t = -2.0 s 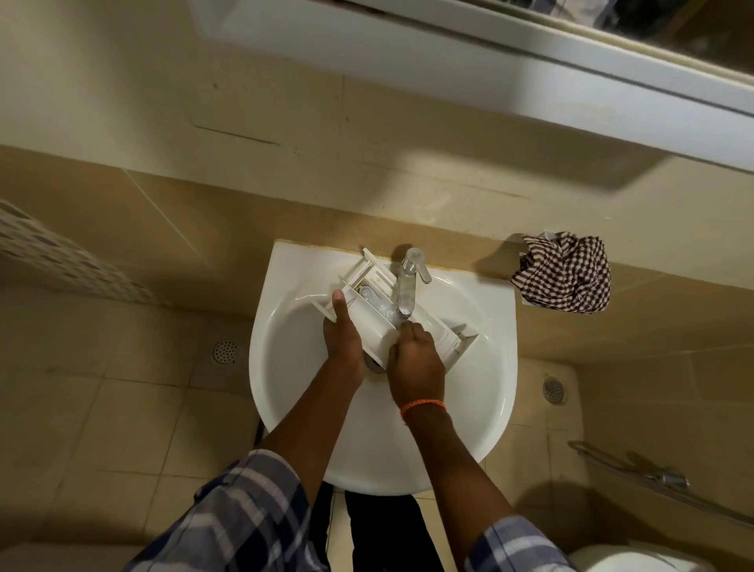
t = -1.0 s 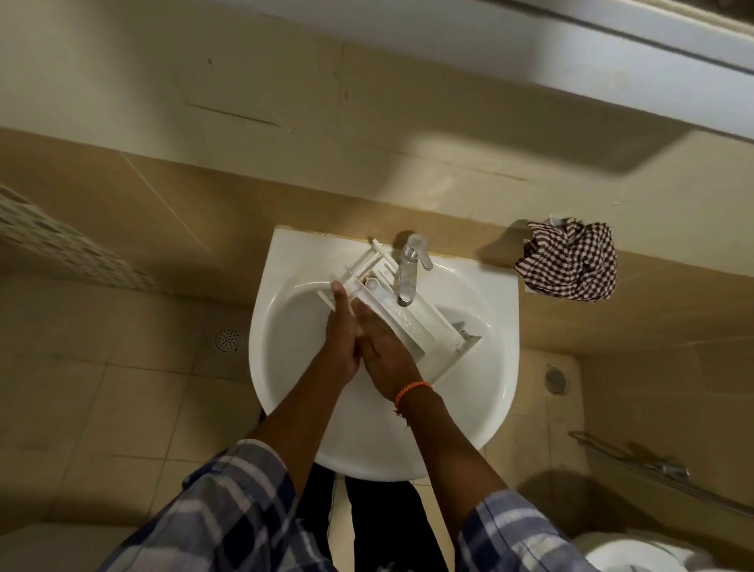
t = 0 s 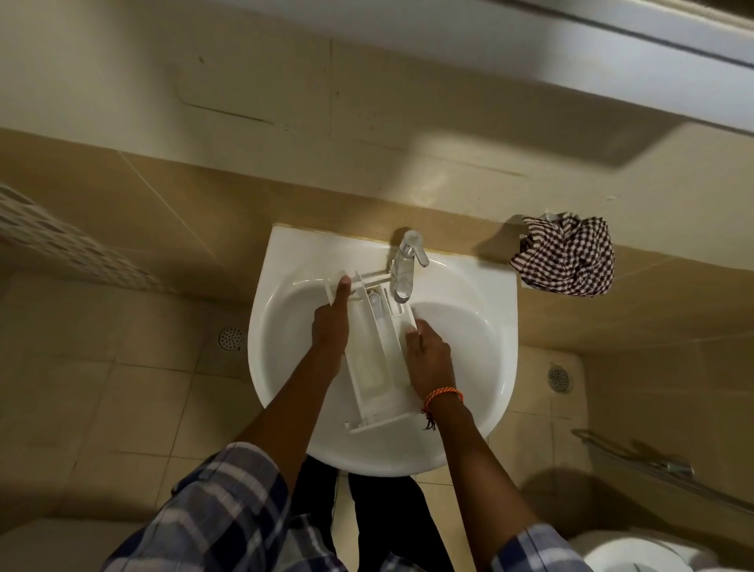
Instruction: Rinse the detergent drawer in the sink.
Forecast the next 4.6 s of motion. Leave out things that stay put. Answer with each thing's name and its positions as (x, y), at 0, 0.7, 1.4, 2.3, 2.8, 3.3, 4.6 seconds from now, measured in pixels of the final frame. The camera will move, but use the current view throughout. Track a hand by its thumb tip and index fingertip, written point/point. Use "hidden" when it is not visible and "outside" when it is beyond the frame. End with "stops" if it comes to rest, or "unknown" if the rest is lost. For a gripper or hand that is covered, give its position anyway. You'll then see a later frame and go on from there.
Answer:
white plastic detergent drawer: (379, 351) (395, 347) (401, 335) (413, 340) (421, 336) (419, 337) (429, 383)
left hand: (344, 278)/(347, 299) (374, 274)/(380, 291) (375, 292)/(377, 313) (372, 301)/(397, 312) (375, 303)/(412, 320) (376, 303)/(403, 322) (373, 362)/(414, 364)
right hand: (413, 324)/(410, 318) (435, 335)/(434, 332) (376, 364)/(372, 342) (390, 338)/(381, 313) (395, 344)/(389, 326) (393, 350)/(384, 325) (406, 360)/(429, 324)

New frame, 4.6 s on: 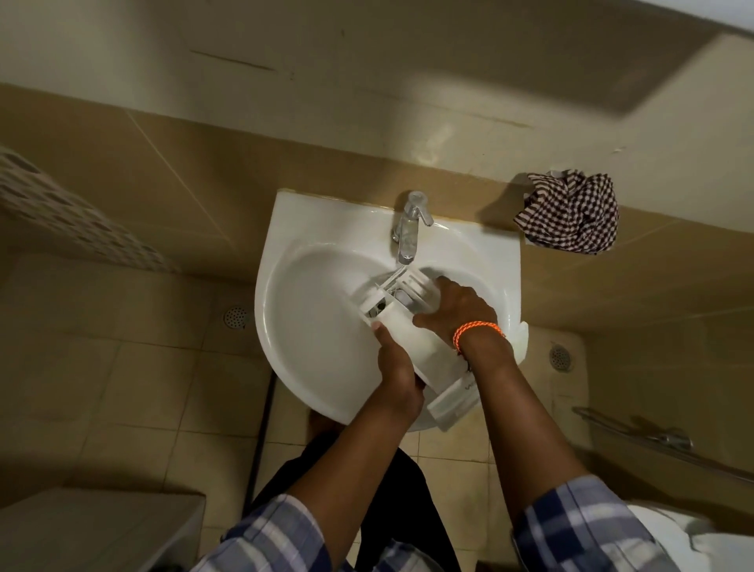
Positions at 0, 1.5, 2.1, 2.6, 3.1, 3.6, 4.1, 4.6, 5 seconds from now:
white plastic detergent drawer: (434, 342) (411, 322) (397, 290) (405, 292) (387, 299) (381, 294) (373, 285) (378, 282) (382, 279)
left hand: (378, 321)/(418, 326) (343, 276)/(344, 288) (339, 302)/(331, 276) (358, 310)/(337, 273) (322, 264)/(338, 272) (330, 277)/(327, 278) (326, 286)/(320, 283) (327, 291)/(320, 281) (338, 273)/(330, 272)
right hand: (410, 319)/(433, 287) (442, 345)/(473, 338) (453, 315)/(437, 317) (497, 311)/(453, 294) (461, 349)/(441, 329) (455, 297)/(470, 285) (378, 294)/(397, 262) (392, 308)/(393, 272) (373, 301)/(374, 265)

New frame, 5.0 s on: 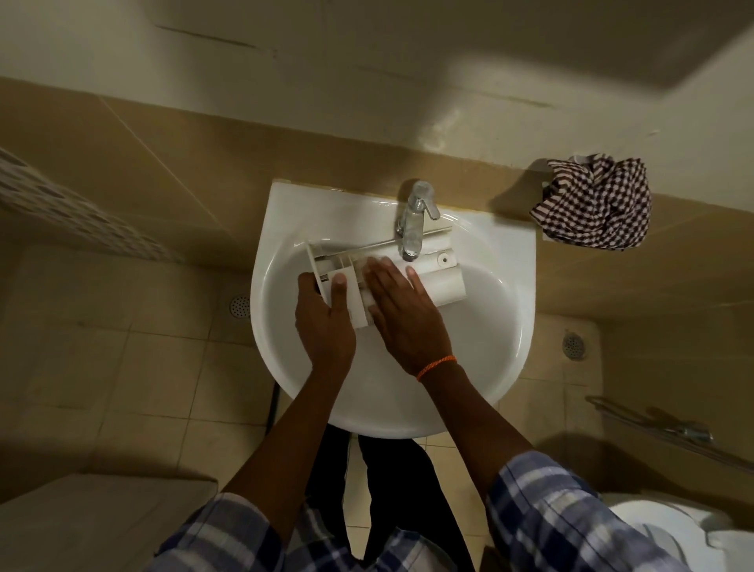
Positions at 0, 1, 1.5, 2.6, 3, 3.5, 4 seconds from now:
white plastic detergent drawer: (384, 278) (384, 262) (370, 278) (379, 294) (395, 307) (405, 328) (421, 340)
left hand: (336, 273)/(328, 272) (334, 246)/(323, 243) (317, 260)/(308, 257) (324, 275)/(321, 266) (344, 281)/(343, 279) (339, 274)/(344, 297) (365, 271)/(364, 296)
right hand: (375, 302)/(375, 263) (401, 306)/(392, 266) (403, 306)/(408, 271) (429, 278)/(430, 260) (368, 292)/(372, 262) (454, 297)/(451, 296) (440, 288)/(432, 286)

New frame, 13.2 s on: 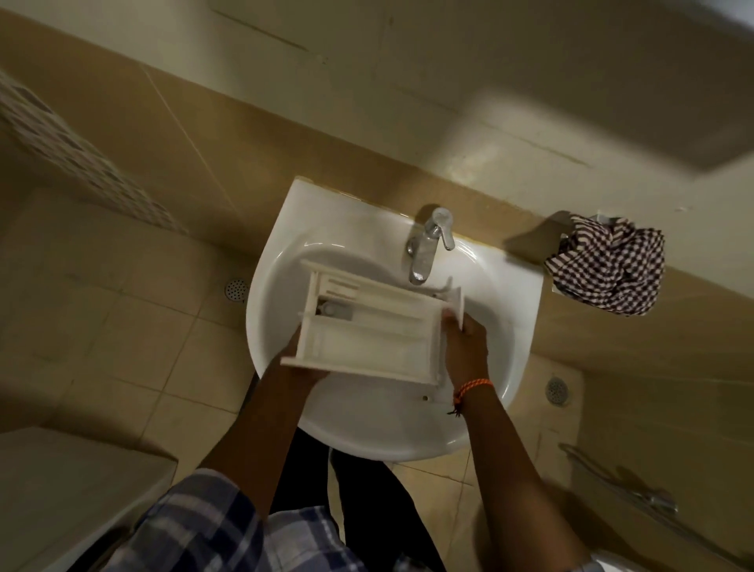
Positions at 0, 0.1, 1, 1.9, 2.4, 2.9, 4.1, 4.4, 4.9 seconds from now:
white plastic detergent drawer: (379, 330) (394, 326) (397, 300) (408, 295) (409, 293) (395, 297) (400, 294) (393, 293) (395, 299)
right hand: (450, 311)/(437, 326) (469, 310)/(456, 325) (446, 321)/(459, 297) (432, 305)/(417, 304) (423, 293)/(427, 287) (421, 305)/(425, 293) (385, 299)/(395, 281) (400, 308)/(402, 299) (403, 297)/(406, 271)

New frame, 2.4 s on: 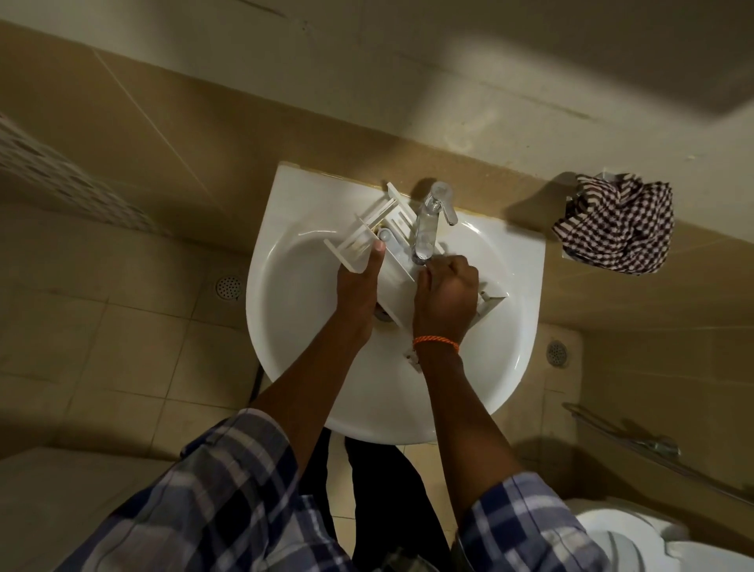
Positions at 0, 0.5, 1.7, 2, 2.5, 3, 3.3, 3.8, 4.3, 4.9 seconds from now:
white plastic detergent drawer: (412, 274) (399, 279) (403, 276) (396, 276) (398, 281) (387, 314) (395, 323) (394, 342) (393, 331) (414, 288)
left hand: (387, 239)/(370, 242) (375, 247)/(358, 247) (372, 246)/(358, 247) (370, 241)/(352, 245) (371, 249)/(354, 249) (355, 293)/(349, 295) (360, 307)/(376, 318) (368, 293)/(369, 301) (380, 284)/(382, 304) (387, 267)/(395, 283)
right hand: (427, 272)/(429, 265) (425, 285)/(428, 272) (389, 282)/(397, 263) (405, 290)/(406, 280) (406, 279)/(407, 251) (440, 308)/(453, 274) (443, 314)/(435, 294) (420, 300)/(395, 288) (433, 324)/(425, 297) (405, 316)/(394, 304)

